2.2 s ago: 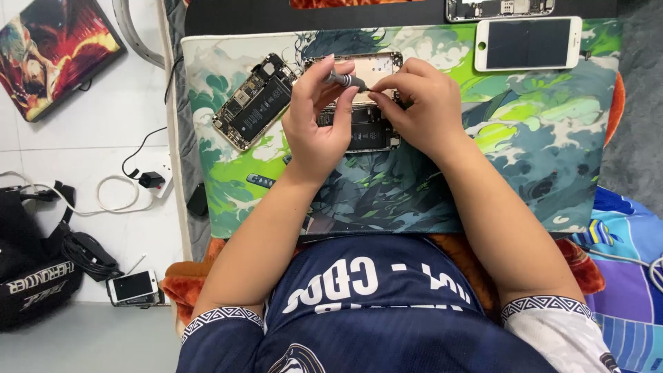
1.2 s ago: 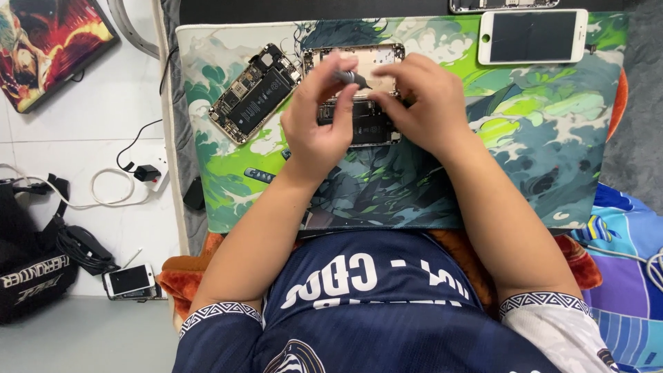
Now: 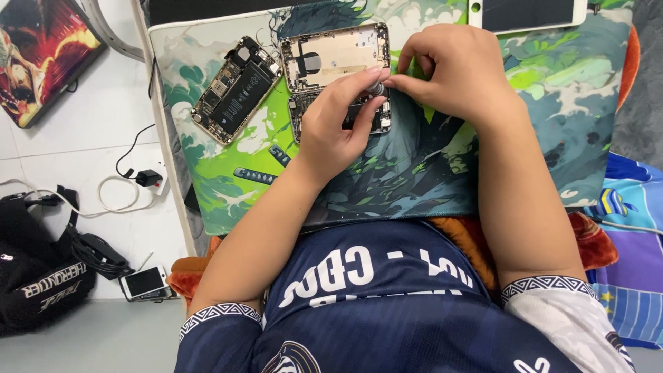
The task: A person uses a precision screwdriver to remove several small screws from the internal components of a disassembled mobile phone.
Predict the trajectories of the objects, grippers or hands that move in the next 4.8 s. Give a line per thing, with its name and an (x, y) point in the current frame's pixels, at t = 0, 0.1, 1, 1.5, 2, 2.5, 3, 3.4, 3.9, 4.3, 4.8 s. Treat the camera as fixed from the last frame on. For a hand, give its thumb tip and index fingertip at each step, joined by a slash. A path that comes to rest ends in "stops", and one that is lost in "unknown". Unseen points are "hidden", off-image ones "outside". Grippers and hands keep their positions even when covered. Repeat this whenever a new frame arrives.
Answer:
gray precision screwdriver: (376, 87) (376, 88) (339, 60) (317, 43) (310, 37) (325, 47) (340, 57) (355, 67) (316, 46) (371, 85) (385, 89)
left hand: (381, 99)/(377, 74) (382, 99)/(378, 75) (410, 86)/(401, 102) (332, 60)/(299, 14) (321, 54)/(295, 16) (342, 65)/(300, 21) (356, 73)/(321, 34) (361, 76)/(353, 50) (337, 63)/(286, 21) (382, 102)/(368, 65) (392, 105)/(390, 66)
right hand: (393, 79)/(407, 75) (393, 79)/(409, 76) (409, 84)/(409, 74) (386, 81)/(407, 75) (387, 81)/(407, 73) (358, 79)/(364, 64) (363, 77)/(366, 76) (371, 79)/(375, 77) (405, 53)/(412, 58) (391, 87)/(409, 77) (397, 84)/(413, 78)

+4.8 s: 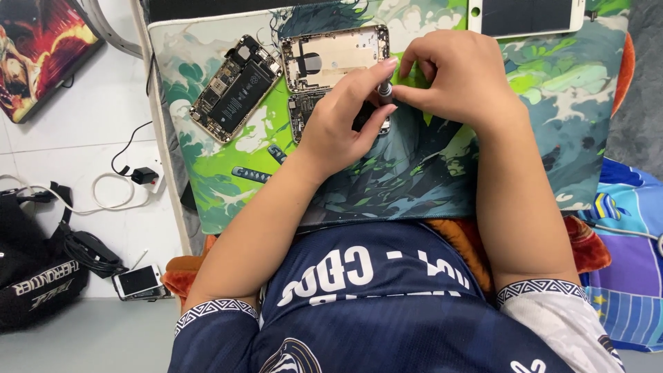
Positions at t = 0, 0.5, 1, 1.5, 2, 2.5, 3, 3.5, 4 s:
gray precision screwdriver: (385, 90) (389, 93) hidden hidden hidden hidden hidden (320, 41) (319, 41)
left hand: (392, 106)/(391, 67) (392, 105)/(396, 72) (402, 101)/(406, 104) (404, 103)/(404, 111) (393, 108)/(399, 115) (384, 108)/(403, 114) (406, 111)/(418, 96) (330, 57)/(297, 15) (331, 57)/(302, 17)
right hand: (397, 86)/(412, 81) (405, 84)/(421, 79) (404, 90)/(408, 77) (396, 88)/(414, 81) (395, 89)/(414, 81) (393, 86)/(409, 82) (415, 90)/(407, 77) (388, 93)/(410, 81) (388, 92)/(408, 79)

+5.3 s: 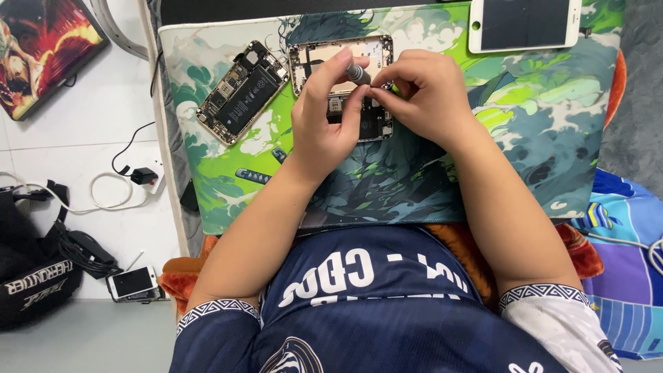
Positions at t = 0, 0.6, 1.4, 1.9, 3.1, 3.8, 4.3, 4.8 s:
gray precision screwdriver: (356, 73) (354, 71) (342, 68) stops
left hand: (364, 87)/(347, 59) (364, 86)/(343, 56) (356, 82)/(321, 47) stops

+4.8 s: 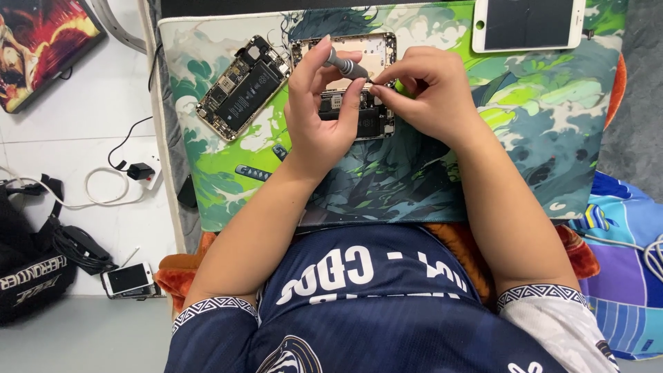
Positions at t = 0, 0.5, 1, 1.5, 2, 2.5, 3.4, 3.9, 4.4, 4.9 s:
gray precision screwdriver: (348, 67) (347, 67) (347, 67) (347, 68) (348, 68) (347, 69) (353, 73) (379, 81) (383, 82) (366, 73)
left hand: (360, 82)/(326, 48) (360, 84)/(326, 47) (360, 82)/(326, 48) (360, 83)/(326, 49) (360, 83)/(326, 48) (359, 84)/(325, 50) (365, 88)/(342, 54) (390, 94)/(383, 56) (394, 95)/(387, 56) (377, 87)/(355, 52)
right hand: (369, 86)/(376, 84) (369, 87)/(375, 86) (369, 87)/(376, 87) (370, 87)/(376, 87) (369, 88)/(377, 88) (370, 87)/(377, 87) (402, 81)/(410, 82) (402, 91)/(411, 90) (404, 89)/(410, 90) (380, 104)/(386, 102)

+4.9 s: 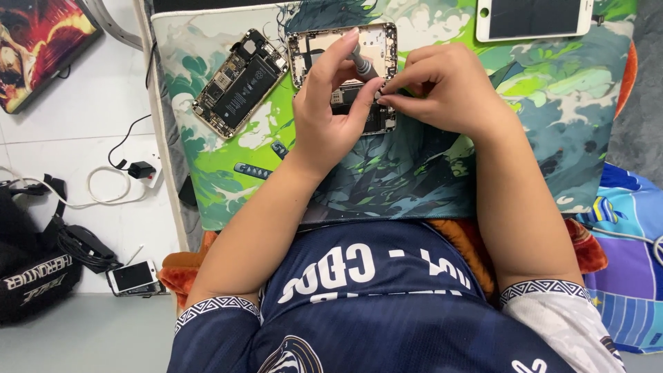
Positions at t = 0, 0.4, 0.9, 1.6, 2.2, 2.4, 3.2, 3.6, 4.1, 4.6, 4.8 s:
gray precision screwdriver: (364, 65) (360, 67) (362, 67) (361, 67) (361, 69) (372, 76) (387, 92) hidden hidden hidden hidden
left hand: (376, 81)/(352, 44) (374, 81)/(346, 45) (375, 82)/(349, 47) (375, 82)/(349, 49) (374, 83)/(348, 48) (380, 92)/(369, 56) (379, 101)/(397, 74) (383, 100)/(404, 108) (400, 120)/(405, 109) (404, 107)/(395, 105) (377, 106)/(403, 118)
right hand: (379, 97)/(386, 95) (380, 95)/(387, 94) (378, 96)/(383, 93) (378, 97)/(387, 96) (401, 98)/(411, 87) (400, 98)/(412, 89) (404, 98)/(411, 87) (407, 92)/(410, 92) (412, 90)/(412, 93) (409, 90)/(407, 92) (407, 93)/(407, 86)

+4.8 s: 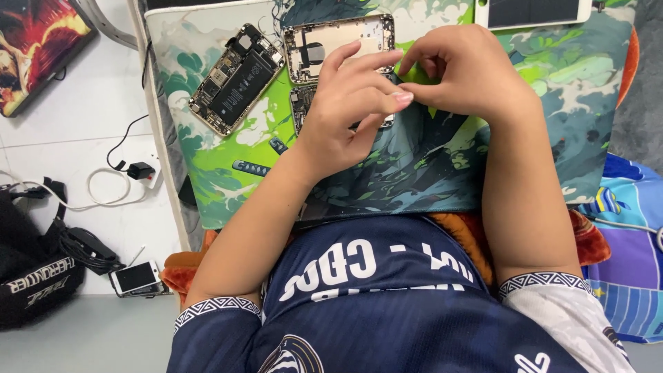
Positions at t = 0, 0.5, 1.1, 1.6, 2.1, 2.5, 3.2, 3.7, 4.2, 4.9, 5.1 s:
gray precision screwdriver: hidden (322, 31) (328, 35) (332, 41) (344, 57) (344, 56) (386, 99) (388, 104) (383, 95) (376, 82) (342, 57)
left hand: (377, 98)/(403, 110) (337, 52)/(301, 5) (346, 52)/(299, 7) (354, 58)/(295, 8) (366, 76)/(315, 35) (366, 75)/(317, 32) (390, 112)/(395, 78) (390, 114)/(400, 83) (380, 120)/(409, 119) (377, 97)/(369, 58) (343, 66)/(314, 39)
right hand: (407, 85)/(407, 78) (398, 90)/(407, 80) (390, 86)/(404, 75) (372, 79)/(379, 79) (374, 78)/(388, 83) (374, 79)/(385, 84) (407, 84)/(413, 81) (406, 82)/(414, 83) (395, 88)/(411, 82) (390, 70)/(411, 71) (381, 80)/(377, 79)

